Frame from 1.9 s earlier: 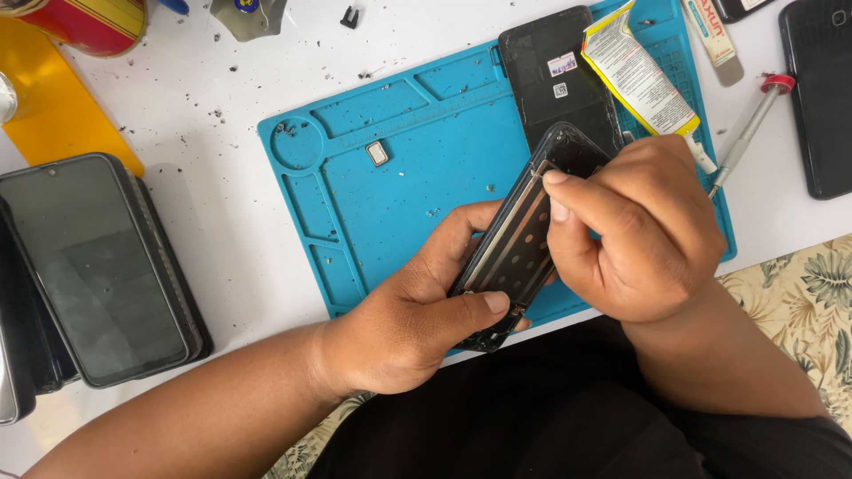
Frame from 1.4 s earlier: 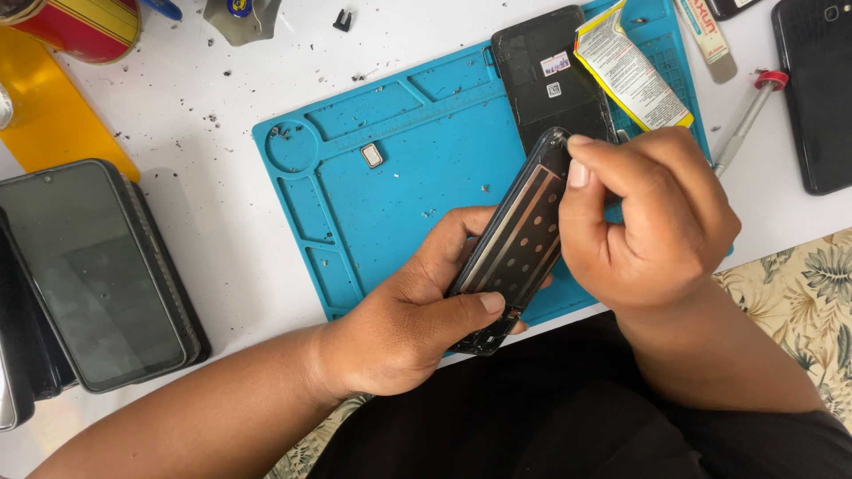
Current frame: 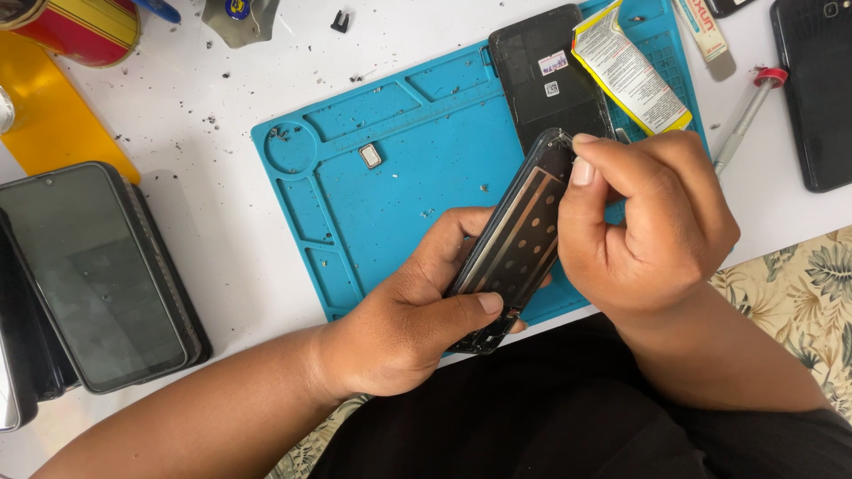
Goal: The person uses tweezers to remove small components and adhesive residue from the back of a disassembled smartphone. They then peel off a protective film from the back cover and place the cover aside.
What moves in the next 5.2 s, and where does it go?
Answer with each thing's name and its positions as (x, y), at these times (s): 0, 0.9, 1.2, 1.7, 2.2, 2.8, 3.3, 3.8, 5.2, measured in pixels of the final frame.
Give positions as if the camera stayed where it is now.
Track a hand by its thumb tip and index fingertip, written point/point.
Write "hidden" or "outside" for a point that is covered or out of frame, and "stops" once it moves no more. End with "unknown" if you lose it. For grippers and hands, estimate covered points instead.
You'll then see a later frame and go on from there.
opened black smartphone body: (511, 242) (506, 253) (500, 257) (490, 242) (489, 242) (495, 255) (493, 255) (495, 263) (469, 260)
small metal scraper blade: (568, 138) hidden hidden hidden hidden (521, 234) (528, 226) (526, 240) hidden
left hand: (499, 298)/(522, 238) (495, 290)/(493, 228) (491, 279)/(495, 219) (478, 263)/(479, 201) (479, 262)/(481, 203) (494, 285)/(493, 234) (494, 282)/(491, 236) (496, 292)/(494, 236) (483, 324)/(482, 316)
right hand: (603, 149)/(584, 140) (636, 121)/(644, 118) (646, 141)/(650, 140) (638, 157)/(651, 153) (643, 158)/(661, 154) (557, 224)/(553, 222) (564, 215)/(564, 217) (564, 228)/(561, 228) (459, 242)/(430, 230)

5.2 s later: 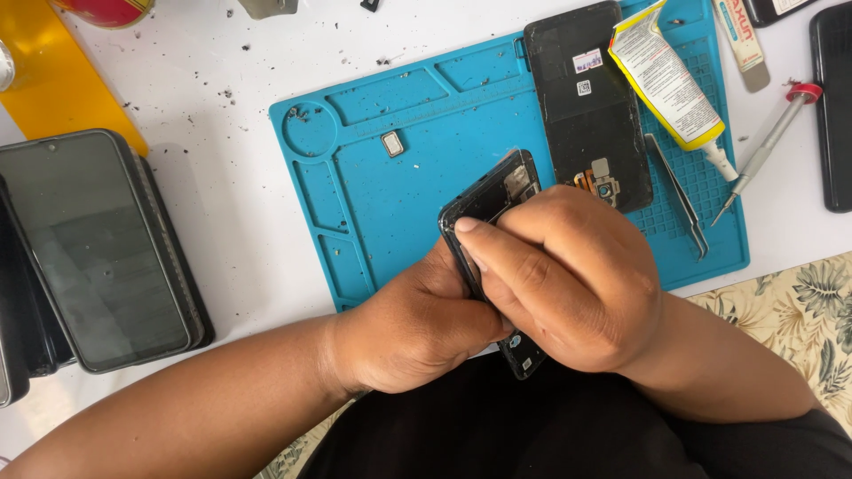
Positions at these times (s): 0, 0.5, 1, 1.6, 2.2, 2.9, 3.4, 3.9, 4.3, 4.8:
small metal scraper blade: hidden hidden hidden hidden hidden hidden (514, 173) (544, 175) (519, 192) (517, 190)
left hand: (508, 326)/(511, 319) (509, 321)/(552, 211) (504, 331)/(504, 303) (510, 334)/(522, 278) (503, 334)/(506, 299) (508, 333)/(526, 294) (512, 324)/(535, 188) (465, 204)/(532, 191) (491, 225)/(528, 186) (495, 233)/(529, 183)
right hand: (494, 241)/(465, 227) (494, 236)/(476, 213) (500, 230)/(481, 210) (503, 230)/(486, 205) (506, 224)/(484, 206) (501, 226)/(483, 212) (546, 179)/(520, 177) (565, 181)/(559, 169) (545, 206)/(536, 198) (529, 216)/(506, 208)

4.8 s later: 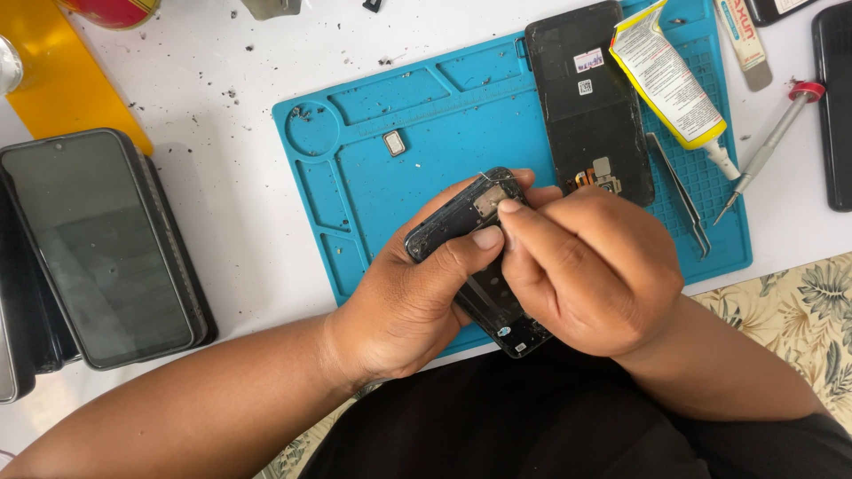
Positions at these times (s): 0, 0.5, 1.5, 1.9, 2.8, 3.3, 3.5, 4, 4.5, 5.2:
opened black smartphone body: (489, 266) (490, 263) (496, 268) (497, 270) (497, 254) (497, 244) (503, 242) (707, 198) (560, 213) (507, 208)
small metal scraper blade: (518, 187) (516, 185) hidden hidden (604, 137) (658, 149) stops
left hand: (495, 230)/(529, 181) (495, 236)/(521, 177) (504, 242)/(534, 186) (503, 248)/(530, 190) (455, 193)/(512, 163) (403, 164)/(488, 148) (393, 165)/(488, 154) (551, 336)/(579, 287) (551, 462)/(490, 426) (559, 427)/(498, 399)
right hand: (529, 213)/(506, 205) (544, 206)/(528, 188) (545, 202)/(531, 187) (544, 206)/(529, 194) (628, 151)/(621, 129) (693, 136)/(686, 135) (608, 222)/(629, 158) (832, 95)/(836, 51) (500, 140)/(520, 101) (504, 102)/(512, 72)

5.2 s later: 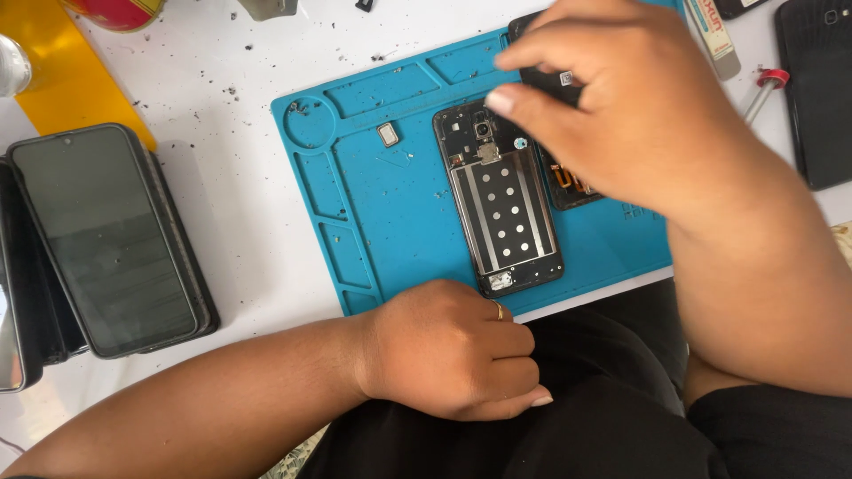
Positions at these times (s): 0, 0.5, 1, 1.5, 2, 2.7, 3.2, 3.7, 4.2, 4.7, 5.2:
black phone back cover with stickers: (566, 140) (571, 103) (624, 56) (531, 196) (533, 217) (518, 230) (512, 241) (510, 241) (510, 237) (506, 210) (506, 218)
left hand: (552, 394)/(493, 372) (551, 338)/(506, 344) (514, 255)/(511, 251) (465, 191)/(468, 211) (481, 205)/(473, 157) (444, 176)/(470, 166) (447, 179)/(470, 188) (444, 175)/(465, 199) (444, 172)/(477, 166) (458, 184)/(472, 120) (453, 188)/(452, 124)
right hand: (490, 89)/(497, 60) (565, 149)/(616, 70) (613, 78)/(638, 17) (537, 230)/(514, 134) (545, 252)/(513, 164) (537, 267)/(515, 196) (530, 267)/(522, 208) (526, 266)/(509, 214) (525, 265)/(522, 203) (520, 239)/(514, 148) (520, 253)/(522, 164)

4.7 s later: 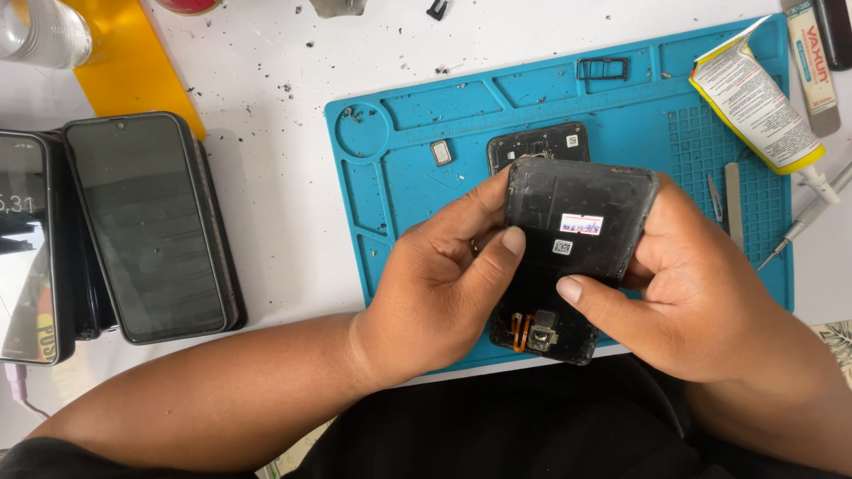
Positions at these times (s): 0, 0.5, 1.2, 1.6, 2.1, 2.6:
black phone back cover with stickers: (564, 262) (562, 269) (561, 264) (564, 255) (583, 231) (561, 199)
left hand: (520, 234)/(543, 163) (512, 233)/(519, 163) (494, 245)/(540, 185) (509, 246)/(509, 158) (501, 278)/(512, 151) (452, 203)/(485, 171)
right hand: (568, 286)/(575, 188) (565, 299)/(581, 206) (568, 290)/(595, 201) (566, 285)/(588, 193) (590, 253)/(636, 143) (615, 208)/(695, 103)

